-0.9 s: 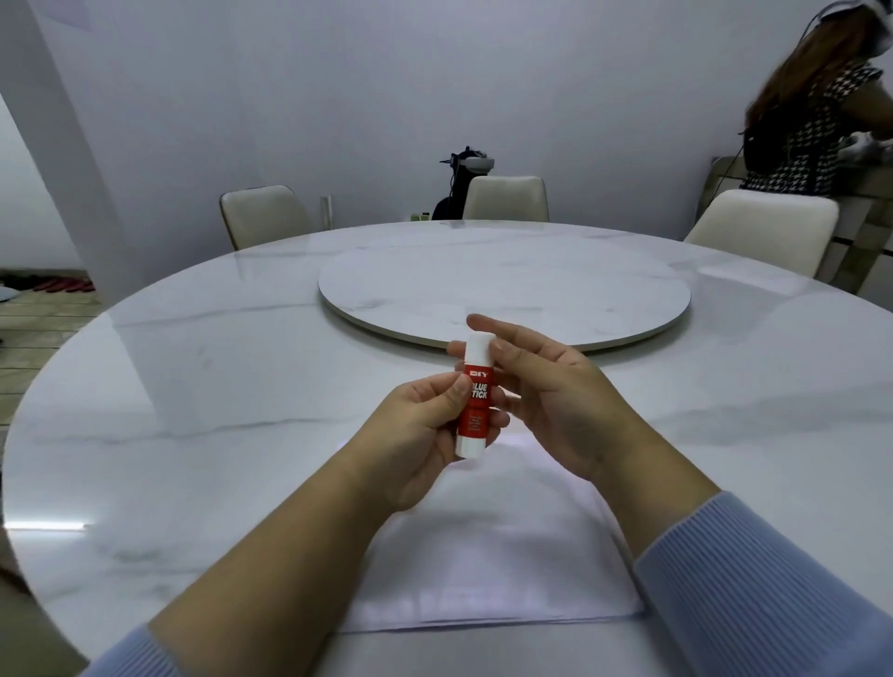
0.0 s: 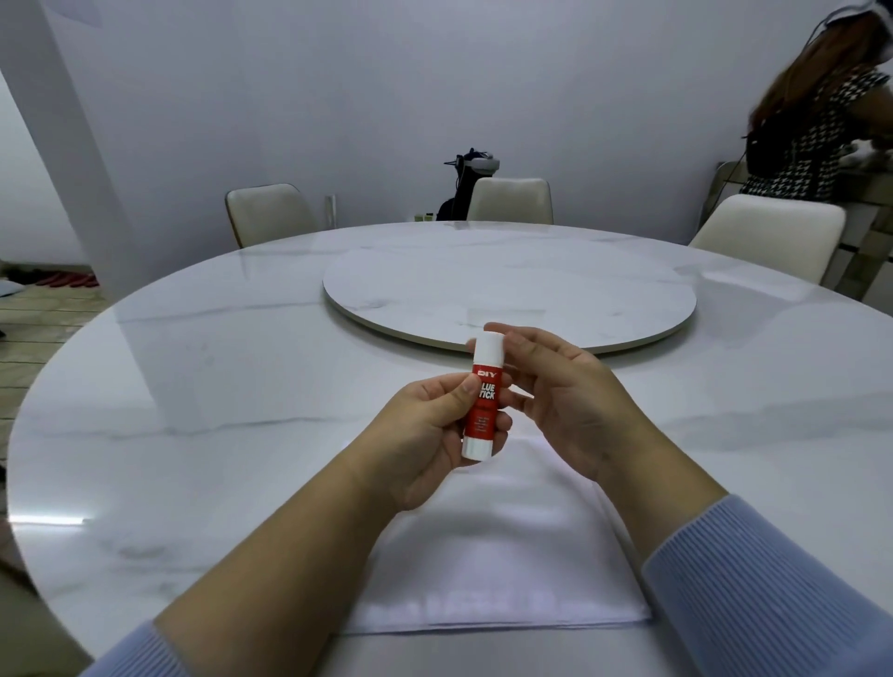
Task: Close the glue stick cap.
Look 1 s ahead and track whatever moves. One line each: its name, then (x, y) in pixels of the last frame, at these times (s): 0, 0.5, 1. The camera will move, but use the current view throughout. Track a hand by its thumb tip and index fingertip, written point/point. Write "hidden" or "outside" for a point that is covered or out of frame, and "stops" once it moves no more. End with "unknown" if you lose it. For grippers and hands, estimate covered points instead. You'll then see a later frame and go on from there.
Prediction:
red and white glue stick: (483, 396) (465, 392) (449, 380)
left hand: (482, 378)/(514, 383) (463, 369)/(490, 378) (448, 381)/(457, 363)
right hand: (499, 345)/(482, 334) (462, 335)/(472, 338) (542, 319)/(548, 280)

